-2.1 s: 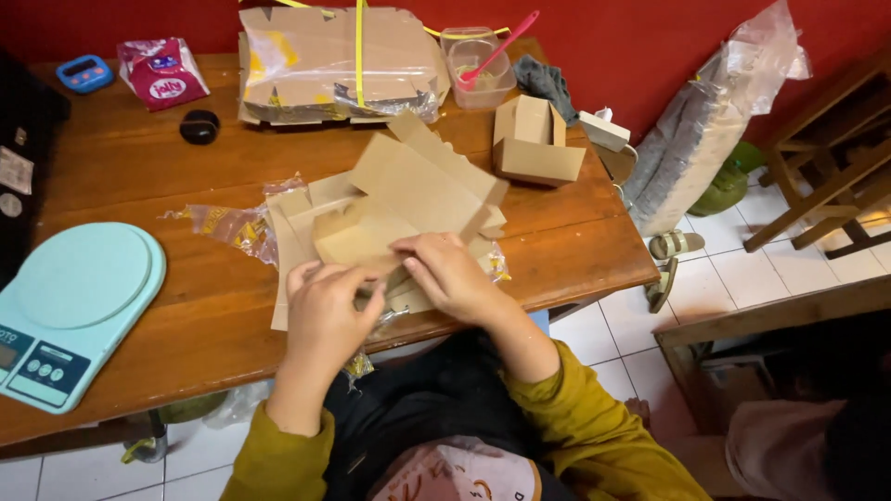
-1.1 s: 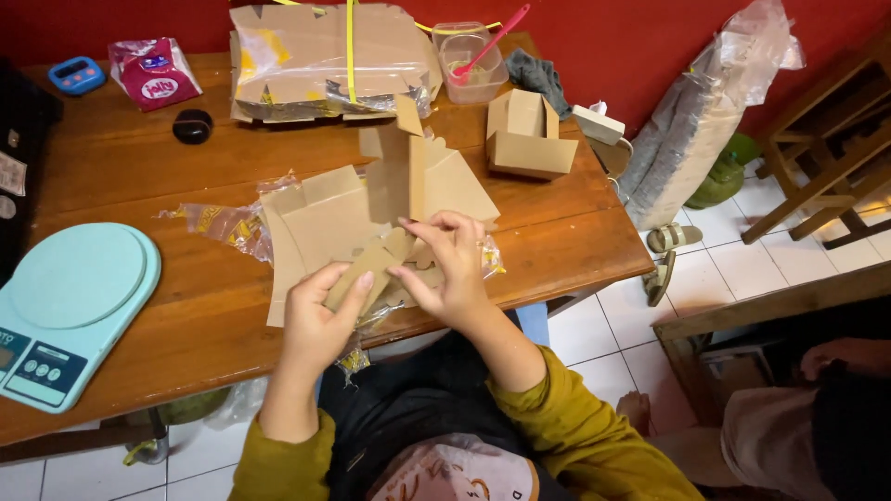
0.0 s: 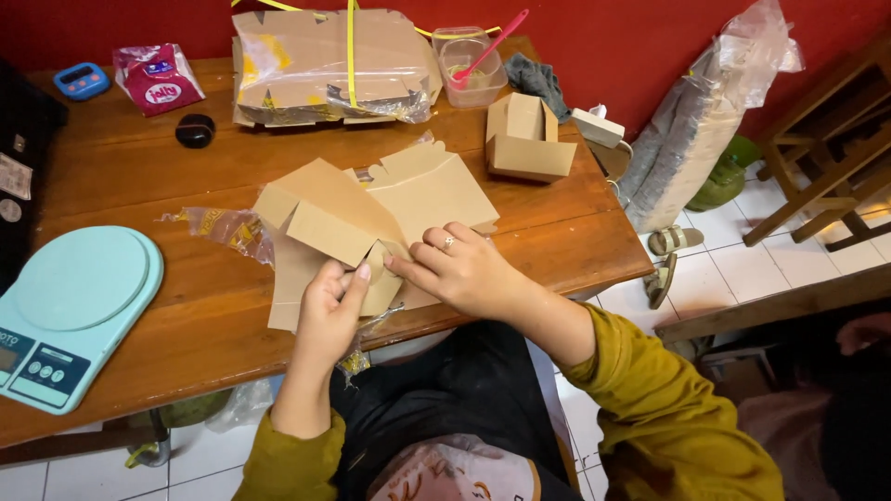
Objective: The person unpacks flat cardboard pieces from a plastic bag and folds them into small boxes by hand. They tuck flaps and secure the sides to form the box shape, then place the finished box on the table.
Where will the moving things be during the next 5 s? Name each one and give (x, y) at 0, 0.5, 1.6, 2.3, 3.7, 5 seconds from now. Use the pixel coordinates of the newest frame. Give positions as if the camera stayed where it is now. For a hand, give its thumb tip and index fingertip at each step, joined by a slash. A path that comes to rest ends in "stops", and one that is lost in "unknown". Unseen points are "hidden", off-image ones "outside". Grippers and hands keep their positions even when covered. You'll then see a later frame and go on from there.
brown cardboard food box: (334, 225) (326, 238) (327, 255) (331, 233) (365, 229) (336, 226)
left hand: (368, 263)/(375, 264) (374, 274)/(364, 251) (374, 270)/(359, 254) (397, 281)/(388, 268) (369, 234)/(354, 229) (392, 255)/(381, 245)
right hand: (401, 268)/(397, 261) (393, 261)/(405, 259) (392, 265)/(406, 271) (428, 241)/(419, 242) (418, 244)/(415, 242) (403, 258)/(403, 251)

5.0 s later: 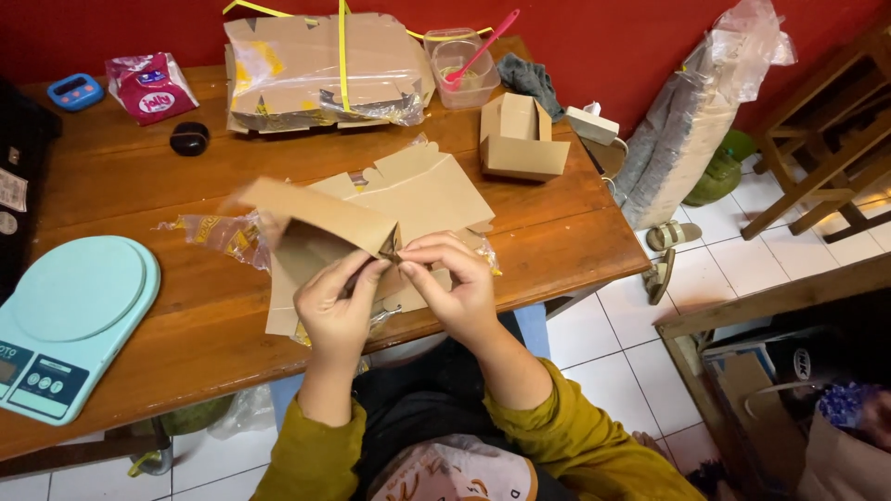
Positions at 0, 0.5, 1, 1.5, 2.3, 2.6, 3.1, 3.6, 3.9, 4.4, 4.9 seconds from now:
brown cardboard food box: (331, 234) (348, 249) (389, 255) (378, 212) (317, 251) (316, 260) (313, 254) (321, 247) (318, 243) (357, 241) (372, 264)
left hand: (389, 261)/(377, 251) (396, 274)/(392, 253) (308, 275)/(319, 268) (363, 236)/(353, 224) (376, 250)/(385, 252) (382, 269)/(383, 255) (376, 263)/(376, 258) (376, 266)/(375, 258) (370, 270)/(369, 254) (321, 258)/(324, 248) (273, 261)/(282, 236)
right hand: (400, 264)/(400, 257) (396, 268)/(395, 269) (450, 213)/(435, 192) (397, 223)/(391, 226) (388, 253)/(397, 255) (391, 252)/(394, 252) (385, 255)/(382, 257) (388, 259)/(390, 261) (382, 266)/(383, 270) (403, 272)/(413, 207) (431, 243)/(431, 201)

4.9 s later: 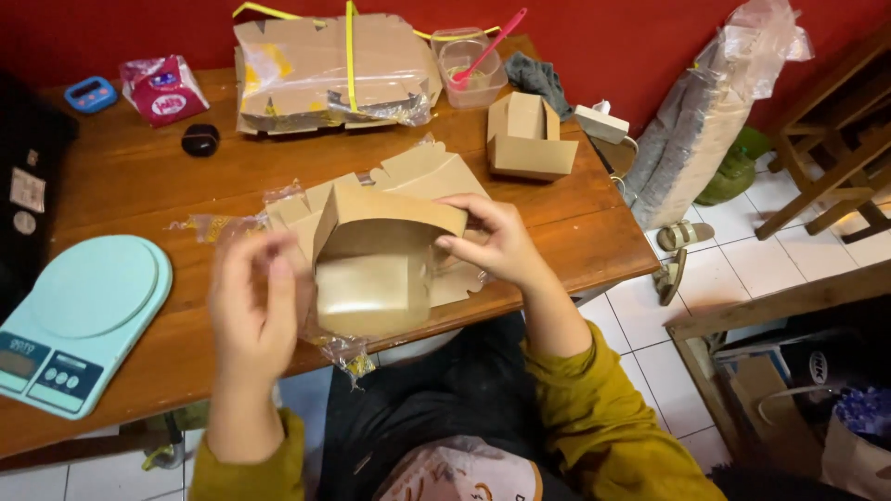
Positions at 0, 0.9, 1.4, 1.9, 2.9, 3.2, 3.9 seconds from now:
brown cardboard food box: (379, 262) (400, 331) (401, 324) (418, 335) (446, 261) (455, 248) (402, 208)
left hand: (280, 258)/(289, 233) (355, 260)/(360, 263) (353, 251)/(369, 269) (387, 256)/(395, 271) (400, 240)/(415, 252) (406, 227)/(417, 255) (356, 202)/(371, 202)
right hand: (437, 241)/(437, 199) (425, 238)/(421, 244) (425, 243)/(416, 251) (437, 245)/(430, 254) (504, 211)/(481, 235) (497, 204)/(477, 222) (534, 161)/(560, 164)

